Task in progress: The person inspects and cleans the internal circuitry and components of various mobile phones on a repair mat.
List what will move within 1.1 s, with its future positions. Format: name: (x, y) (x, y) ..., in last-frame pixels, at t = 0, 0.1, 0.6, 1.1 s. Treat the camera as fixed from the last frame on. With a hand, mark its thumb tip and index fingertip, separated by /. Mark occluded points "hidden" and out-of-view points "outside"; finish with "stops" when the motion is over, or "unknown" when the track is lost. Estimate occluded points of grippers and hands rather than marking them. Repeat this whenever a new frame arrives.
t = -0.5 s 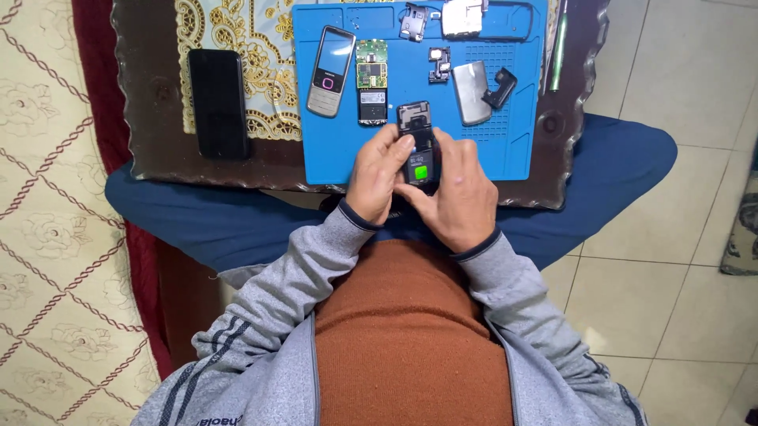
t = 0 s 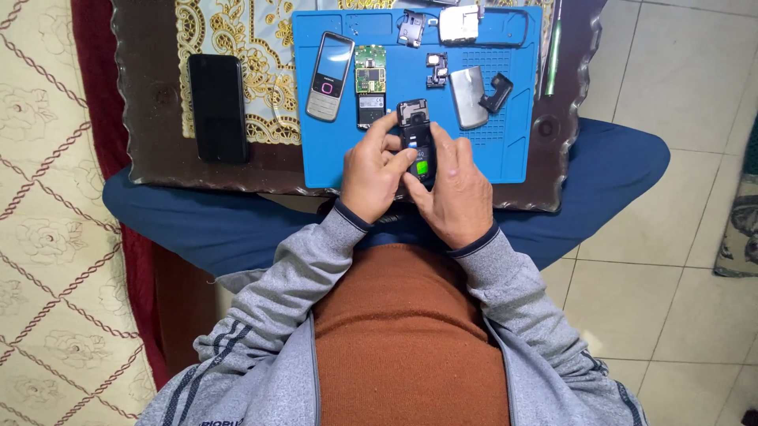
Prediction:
left hand: (410, 151)/(399, 112) (412, 151)/(401, 113) (416, 158)/(403, 120) (398, 158)/(404, 142)
right hand: (409, 179)/(433, 126) (408, 175)/(435, 122) (413, 183)/(431, 123) (562, 87)/(566, 86)

